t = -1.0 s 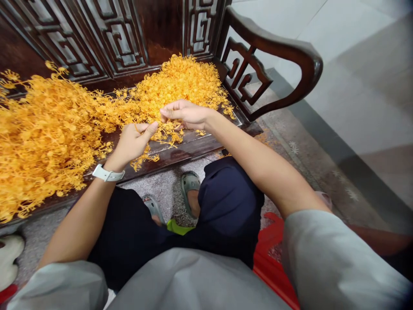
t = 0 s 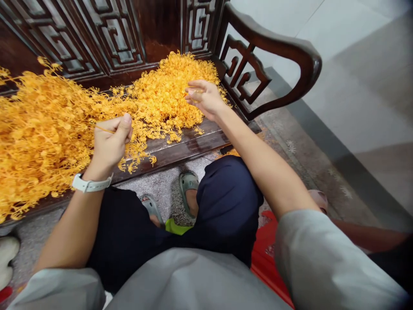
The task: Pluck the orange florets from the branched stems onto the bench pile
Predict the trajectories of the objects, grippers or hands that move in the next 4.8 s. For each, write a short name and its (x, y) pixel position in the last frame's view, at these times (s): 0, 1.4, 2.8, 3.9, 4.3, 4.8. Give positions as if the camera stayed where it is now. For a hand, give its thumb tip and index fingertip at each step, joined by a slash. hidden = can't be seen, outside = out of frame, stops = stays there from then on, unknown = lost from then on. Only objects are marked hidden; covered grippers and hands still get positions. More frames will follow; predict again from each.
branched orange floret stem: (129, 148) (130, 136) (140, 141) (141, 146) (142, 148) (140, 99)
left hand: (132, 114)/(127, 141) (126, 110)/(130, 129) (152, 128)/(142, 145) (135, 106)/(136, 128) (126, 96)/(130, 126) (133, 76)/(135, 85)
right hand: (185, 87)/(191, 86) (162, 138)/(158, 132) (198, 66)/(202, 74) (143, 114)/(153, 112) (184, 90)/(185, 85) (134, 74)/(149, 90)

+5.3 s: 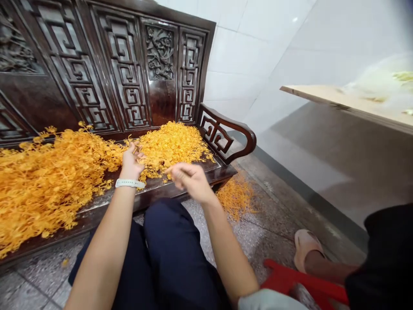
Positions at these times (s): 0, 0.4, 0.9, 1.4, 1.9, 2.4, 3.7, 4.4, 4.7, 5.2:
branched orange floret stem: (144, 153) (136, 155) (144, 163) (153, 170) (118, 141) (126, 154) (104, 159) (127, 155) (131, 166) (116, 156)
small orange floret: hidden hidden hidden hidden hidden hidden hidden hidden (140, 189) (146, 232)
right hand: (171, 165)/(167, 170) (151, 156)/(152, 162) (151, 172)/(156, 179) (151, 188)/(159, 194) (153, 217)/(158, 217) (144, 161)/(149, 160) (127, 272)/(139, 282) (134, 163)/(140, 171) (136, 169)/(141, 176) (140, 211)/(145, 227)

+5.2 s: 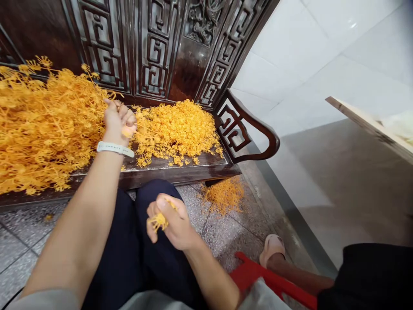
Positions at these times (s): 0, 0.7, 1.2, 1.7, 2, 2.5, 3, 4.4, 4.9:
branched orange floret stem: (124, 121) (140, 130) (139, 135) (132, 135) (135, 137) (120, 128) (134, 126) (132, 118) (131, 127)
small orange floret: hidden hidden (149, 177) (144, 171) (146, 174) (185, 186) hidden hidden hidden
left hand: (111, 99)/(119, 110) (128, 103)/(134, 108) (129, 101)/(137, 112) (112, 101)/(126, 111) (118, 104)/(131, 114) (104, 103)/(110, 107) (108, 97)/(125, 109) (130, 104)/(133, 116) unknown
right hand: (156, 197)/(156, 213) (180, 129)/(185, 124) (150, 148)/(149, 159) (142, 156)/(155, 164) (150, 156)/(163, 171) (172, 180)/(179, 182) (184, 158)/(182, 159) (158, 191)/(152, 188) (167, 151)/(172, 146)

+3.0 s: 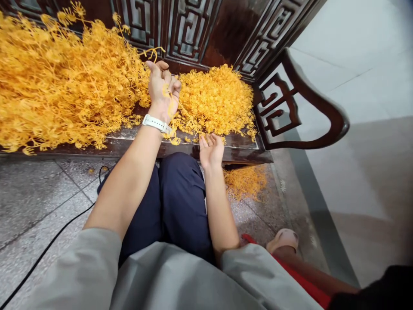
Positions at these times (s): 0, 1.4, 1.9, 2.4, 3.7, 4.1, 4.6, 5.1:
branched orange floret stem: (165, 90) (163, 81) (161, 92) (159, 102) (154, 102) (158, 96) (185, 108) (165, 108)
left hand: (141, 50)/(157, 66) (162, 63)/(165, 77) unknown
right hand: (213, 133)/(210, 135) (188, 160)/(181, 157) (197, 122)/(201, 119) (191, 133)/(191, 136) (202, 143)/(198, 135) (186, 142)/(195, 126) (187, 133)/(184, 146) (202, 267)/(191, 253)

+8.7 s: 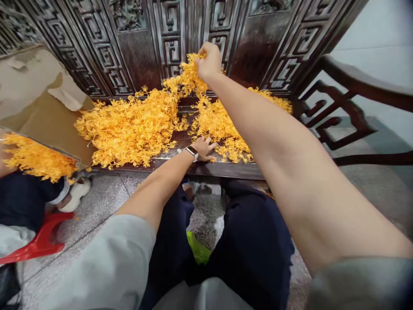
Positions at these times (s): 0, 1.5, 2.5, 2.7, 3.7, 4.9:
branched orange floret stem: (190, 76) (194, 116) (192, 93) (191, 93) (186, 99) (267, 33)
right hand: (195, 55)/(195, 58) (210, 128)/(203, 124) (208, 137)/(204, 132) (211, 136)/(203, 125) (248, 106)/(252, 112) (283, 19)/(273, 30)

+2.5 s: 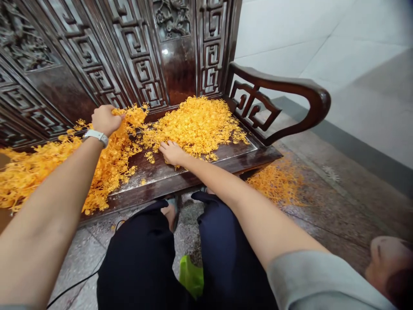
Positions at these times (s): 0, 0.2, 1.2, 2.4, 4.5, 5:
branched orange floret stem: (129, 121) (128, 121) (127, 127) (141, 68) hidden (169, 145)
left hand: (125, 115)/(114, 114) (124, 116)/(112, 117) (110, 134)/(92, 142) (143, 128)/(141, 130) unknown
right hand: (165, 155)/(161, 150) (168, 153)/(156, 145) (188, 118)/(193, 122) (160, 54)/(161, 62) unknown

